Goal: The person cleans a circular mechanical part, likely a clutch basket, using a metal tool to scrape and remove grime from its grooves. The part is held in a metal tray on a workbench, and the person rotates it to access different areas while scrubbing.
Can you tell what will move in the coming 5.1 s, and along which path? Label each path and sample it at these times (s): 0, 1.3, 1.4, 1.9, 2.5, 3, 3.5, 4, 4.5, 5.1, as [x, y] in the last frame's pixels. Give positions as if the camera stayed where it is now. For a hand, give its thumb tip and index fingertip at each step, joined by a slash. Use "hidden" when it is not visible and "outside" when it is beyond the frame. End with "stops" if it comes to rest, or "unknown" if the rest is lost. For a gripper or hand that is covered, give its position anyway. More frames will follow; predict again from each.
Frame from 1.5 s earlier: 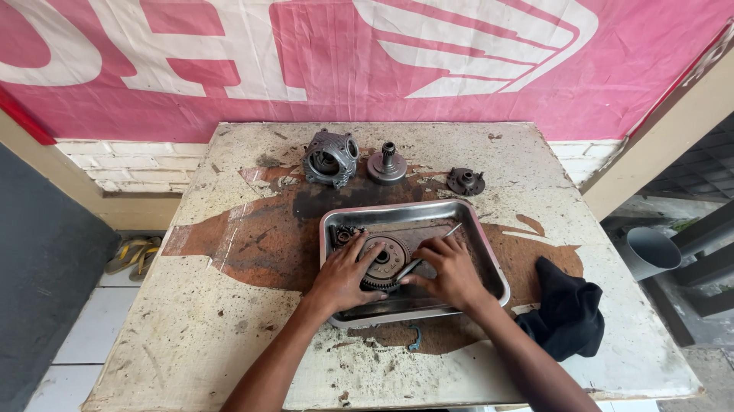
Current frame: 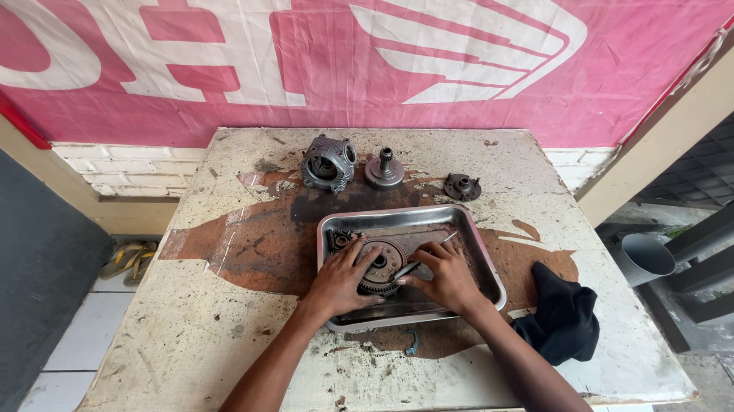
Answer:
slim pointed metal tool: [424, 256] [400, 280] [407, 272] [412, 269] [406, 275] [411, 271] [404, 277] [407, 272] stops
right hand: [397, 279]/[410, 261] [375, 313]/[387, 287] [381, 304]/[394, 279] [386, 297]/[398, 274] [379, 307]/[392, 281] [382, 303]/[395, 278] [379, 310]/[390, 280] [382, 304]/[394, 273] stops

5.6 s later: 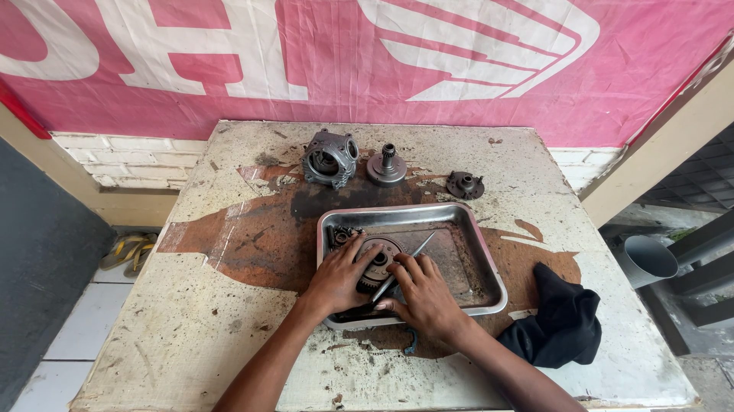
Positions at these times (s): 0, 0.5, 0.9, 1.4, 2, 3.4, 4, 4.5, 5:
slim pointed metal tool: [403, 268] [407, 268] [413, 261] [421, 257] [424, 255] [419, 262] [410, 270] stops
left hand: [368, 297]/[381, 243] [370, 298]/[381, 243] [376, 301]/[382, 243] [375, 300]/[381, 245] [374, 299]/[379, 244] [376, 301]/[382, 245] [374, 299]/[383, 244] [373, 299]/[383, 244] [381, 308]/[380, 243]
right hand: [376, 302]/[390, 272] [377, 302]/[394, 275] [382, 293]/[397, 271] [392, 284]/[405, 265] [394, 282]/[408, 263] [390, 290]/[404, 270] [381, 301]/[393, 279] [377, 307]/[389, 285] [382, 301]/[388, 276]

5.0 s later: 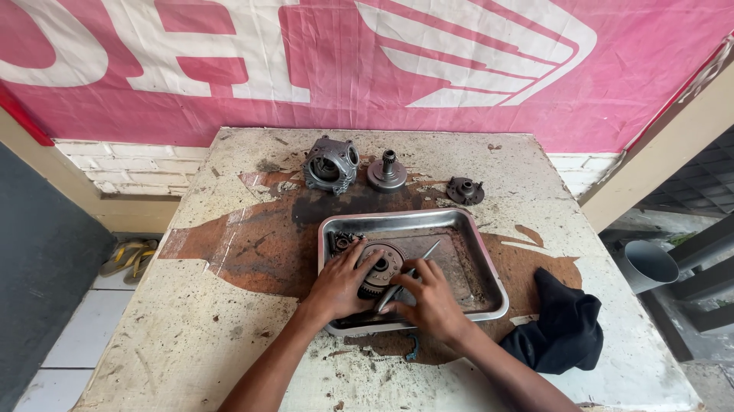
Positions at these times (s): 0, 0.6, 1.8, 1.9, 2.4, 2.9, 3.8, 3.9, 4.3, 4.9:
slim pointed metal tool: [408, 276] [404, 280] [428, 259] [434, 255] [431, 255] [431, 257] [403, 274] [415, 262] [403, 274] [418, 262]
left hand: [381, 312]/[380, 247] [368, 299]/[380, 247] [377, 304]/[381, 249] [377, 303]/[381, 249] [377, 304]/[380, 249] [377, 304]/[382, 251] [369, 299]/[382, 253] [372, 300]/[383, 252] [377, 311]/[383, 253] [374, 307]/[381, 253]
right hand: [382, 305]/[388, 280] [376, 314]/[387, 291] [400, 287]/[410, 268] [406, 280]/[417, 262] [403, 280]/[415, 263] [403, 283]/[414, 263] [377, 309]/[388, 283] [388, 293]/[400, 269] [375, 309]/[386, 284] [388, 292]/[400, 270]

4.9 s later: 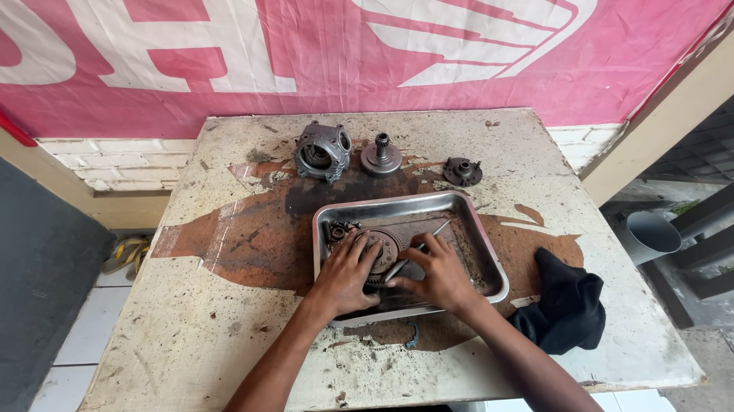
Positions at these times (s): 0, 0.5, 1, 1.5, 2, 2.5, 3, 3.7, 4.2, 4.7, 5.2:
slim pointed metal tool: [416, 251] [416, 251] [417, 251] [420, 248] [413, 253] [409, 257] [407, 260] [419, 253] [407, 262] stops
right hand: [387, 283]/[399, 259] [386, 281]/[398, 259] [386, 281]/[399, 259] [389, 277]/[401, 255] [381, 283]/[396, 261] [378, 291]/[392, 266] [378, 295]/[391, 268] [387, 285]/[400, 262] [379, 297]/[389, 272] stops

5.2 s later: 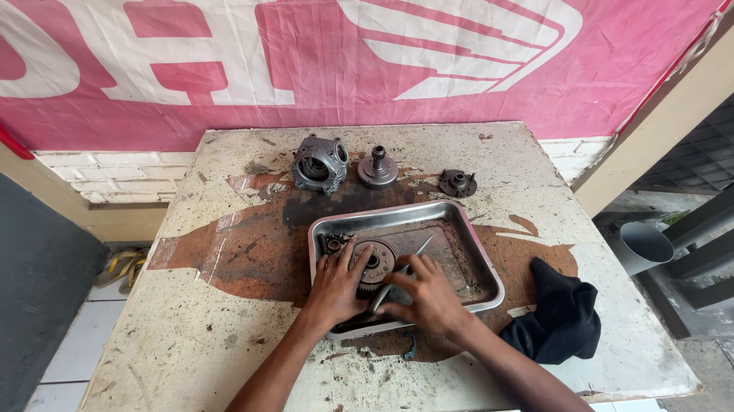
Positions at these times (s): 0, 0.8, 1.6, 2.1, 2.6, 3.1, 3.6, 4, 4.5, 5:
left hand: [364, 304]/[370, 247] [385, 307]/[370, 243] [365, 303]/[369, 246] stops
right hand: [373, 308]/[383, 283] [384, 296]/[392, 272] [376, 307]/[386, 279] [378, 303]/[387, 275] [378, 302]/[389, 275] [375, 310]/[384, 280] [370, 316]/[378, 289] [375, 308]/[383, 283] [371, 315]/[377, 288] [378, 304]/[384, 279]

